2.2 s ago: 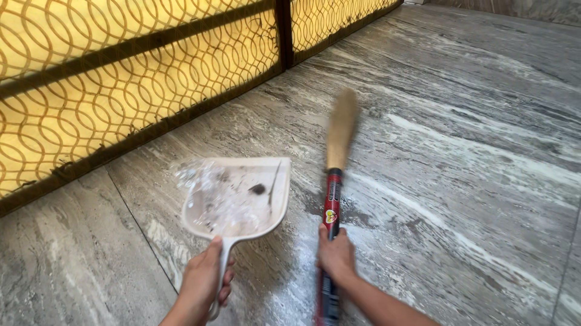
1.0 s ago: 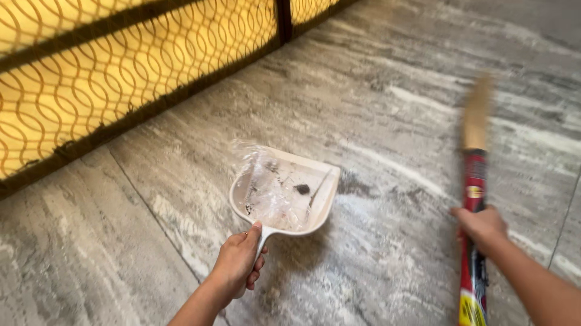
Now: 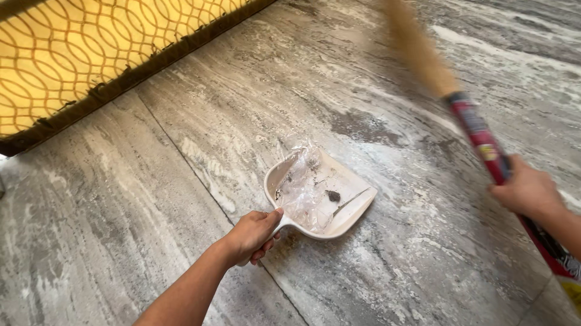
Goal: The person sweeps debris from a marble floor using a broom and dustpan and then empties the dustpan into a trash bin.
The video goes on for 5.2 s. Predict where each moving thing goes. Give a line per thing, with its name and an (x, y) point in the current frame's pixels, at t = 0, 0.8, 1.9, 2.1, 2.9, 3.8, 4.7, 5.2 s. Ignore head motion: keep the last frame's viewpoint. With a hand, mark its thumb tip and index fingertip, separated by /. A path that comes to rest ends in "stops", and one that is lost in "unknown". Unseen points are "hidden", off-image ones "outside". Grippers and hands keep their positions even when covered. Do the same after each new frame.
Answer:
white plastic dustpan: (315, 199) (293, 175) (279, 133) (289, 138) (311, 171) (310, 170) (299, 170) (303, 174)
grass broom with red and black handle: (481, 140) (389, 157) (406, 213) (443, 196) (463, 129) (492, 146) (473, 155) (472, 139)
crumpled clear plastic wrapper: (302, 181) (274, 161) (254, 118) (266, 124) (303, 158) (307, 147) (300, 152) (294, 153)
left hand: (280, 209)/(275, 237) (256, 204)/(260, 233) (253, 163)/(261, 191) (258, 168)/(265, 195) (280, 182)/(279, 207) (279, 179)/(275, 203) (273, 179)/(278, 199) (277, 160)/(262, 160)
right hand: (494, 191)/(509, 171) (417, 209)/(418, 183) (462, 243)/(465, 223) (487, 237)/(498, 225) (482, 171)/(489, 151) (513, 198)/(515, 173) (533, 202)/(538, 182) (507, 195)/(512, 174)

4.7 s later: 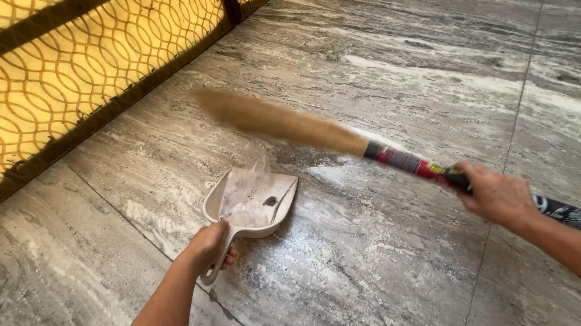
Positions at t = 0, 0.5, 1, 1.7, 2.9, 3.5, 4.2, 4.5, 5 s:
white plastic dustpan: (249, 206) (253, 210) (252, 205) (250, 201) (288, 171) (295, 150) (288, 118) (310, 137) (326, 115)
grass broom with red and black handle: (399, 160) (396, 147) (342, 170) (474, 154) (502, 144) (351, 166) (491, 120) (491, 135) (309, 150)
crumpled clear plastic wrapper: (247, 188) (241, 190) (240, 186) (249, 180) (285, 153) (285, 129) (274, 103) (299, 122) (308, 97)
left hand: (224, 221)/(233, 240) (224, 201)/(210, 204) (258, 222)/(238, 207) (241, 218)/(238, 240) (272, 193)/(266, 216) (270, 177)/(276, 199) (274, 148)/(281, 163) (291, 158)/(293, 177) (318, 146)/(322, 163)
right hand: (454, 192)/(453, 174) (434, 190)/(434, 171) (385, 193)/(379, 177) (465, 187)/(485, 180) (492, 193)/(510, 193) (365, 203)/(371, 164) (459, 159)/(468, 164) (459, 189)/(480, 178) (349, 203)/(352, 167)

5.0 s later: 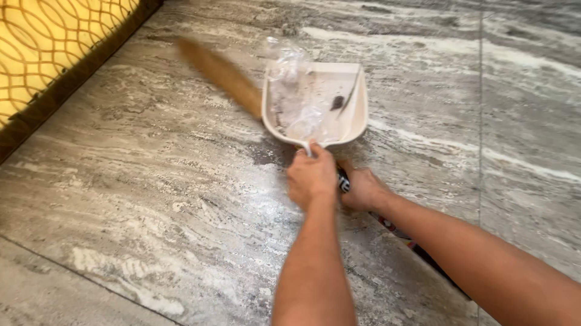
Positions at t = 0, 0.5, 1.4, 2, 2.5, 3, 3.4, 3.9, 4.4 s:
white plastic dustpan: (315, 107) (377, 80) (349, 91) (379, 86) (405, 90) (466, 74) (453, 72) (405, 57) (357, 60)
grass broom with red and black handle: (295, 148) (489, 94) (352, 136) (558, 66) (430, 123) outside (518, 64) (347, 96) (413, 69)
crumpled clear plastic wrapper: (292, 89) (349, 66) (331, 74) (364, 71) (392, 72) (454, 57) (445, 56) (393, 40) (338, 50)
left hand: (311, 144)/(316, 162) (383, 121)/(393, 140) (334, 124)/(340, 139) (362, 114)/(366, 127) (388, 114)/(389, 129) (443, 99)/(444, 114) (433, 93)/(433, 110) (386, 84)/(386, 102) (345, 99)/(355, 111)
right hand: (348, 199)/(344, 159) (466, 158)/(473, 159) (405, 158)/(393, 136) (518, 115)/(544, 101) (451, 142)/(438, 106) (579, 136)/outside (511, 118)/(524, 103) (399, 142)/(387, 118) (444, 120)/(445, 96)

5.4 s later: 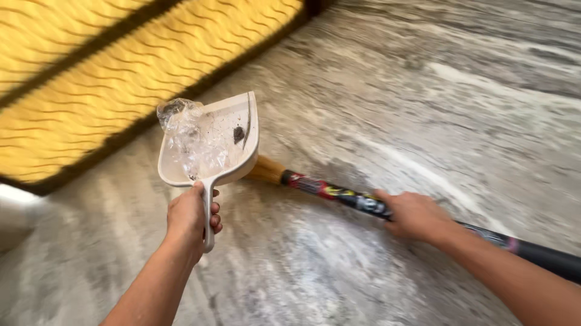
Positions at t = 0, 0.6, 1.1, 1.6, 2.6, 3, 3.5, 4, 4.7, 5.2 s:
white plastic dustpan: (210, 148) (123, 222) (90, 252) (102, 262) (3, 311) outside (1, 316) (28, 295) (14, 314) (11, 292)
grass broom with red and black handle: (331, 191) (389, 145) (224, 229) (317, 211) (159, 322) (224, 267) (214, 258) (142, 298) outside outside
crumpled clear plastic wrapper: (191, 136) (94, 218) (59, 247) (73, 261) outside outside outside (10, 305) outside outside
left hand: (197, 181)/(216, 192) (121, 265)/(141, 274) (90, 297)/(110, 304) (103, 306)/(127, 311) outside outside outside outside/(68, 322) outside outside/(54, 318)
right hand: (390, 221)/(378, 196) (386, 183)/(405, 173) (266, 260)/(259, 228) (307, 261)/(329, 250) outside outside/(250, 294) (229, 312)/(245, 275) outside/(168, 307) outside outside

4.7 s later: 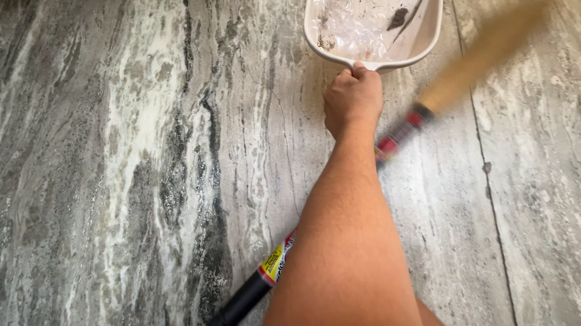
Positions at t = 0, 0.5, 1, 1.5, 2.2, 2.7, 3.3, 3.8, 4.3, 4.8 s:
white plastic dustpan: (372, 25) outside (384, 2) outside (272, 11) (175, 35) (132, 120) (187, 152) (183, 179) (177, 200)
grass broom with red and black handle: (390, 145) (344, 201) (449, 76) (497, 49) (418, 84) (387, 54) (331, 67) (407, 119) (292, 151) (376, 150)
crumpled clear plastic wrapper: (347, 25) outside outside outside outside (138, 20) (98, 115) (169, 134) (168, 161) (161, 181)
left hand: (358, 64)/(364, 80) (384, 42)/(390, 62) (367, 44)/(374, 62) (382, 42)/(387, 58) (259, 66)/(275, 78) (160, 99)/(193, 112) (120, 166)/(153, 179) (147, 174)/(153, 202) (143, 201)/(143, 232) (138, 223)/(139, 251)
right hand: (383, 170)/(409, 178) (379, 157)/(400, 156) (431, 115)/(450, 113) (512, 112)/(529, 82) (452, 125)/(452, 104) (424, 89)/(421, 66) (371, 104)/(367, 73) (406, 154)/(427, 161) (295, 174)/(317, 167) (369, 201)/(392, 193)

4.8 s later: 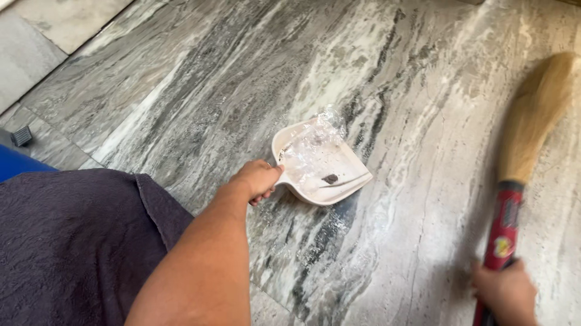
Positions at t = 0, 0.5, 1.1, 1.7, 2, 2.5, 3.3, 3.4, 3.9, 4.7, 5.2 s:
white plastic dustpan: (318, 166) (317, 161) (308, 155) (307, 146) (280, 159) (288, 148) (294, 139) (291, 141) (276, 153) (249, 51) (261, 73)
grass broom with red and black handle: (505, 222) (424, 169) (406, 166) (437, 175) (487, 159) (382, 188) (509, 150) (543, 157) (409, 157) (369, 150) (330, 177)
crumpled clear plastic wrapper: (315, 145) (314, 140) (308, 133) (303, 135) (281, 139) (284, 143) (287, 133) (283, 135) (268, 146) (240, 48) (253, 69)
left hand: (282, 166)/(271, 187) (282, 162)/(272, 182) (277, 154)/(263, 175) (270, 151)/(260, 172) (245, 161)/(235, 183) (257, 154)/(246, 178) (260, 151)/(255, 173) (256, 153)/(250, 175) (240, 160)/(230, 183) (219, 94)/(227, 120) (226, 103)/(234, 130)
right hand: (471, 264)/(498, 270) (428, 214)/(442, 200) (434, 213)/(436, 191) (473, 227)/(479, 211) (476, 203)/(492, 195) (421, 243)/(422, 218) (491, 206)/(523, 202) (513, 204)/(543, 206) (436, 207)/(440, 182) (383, 200)/(396, 191) (351, 210)/(367, 203)

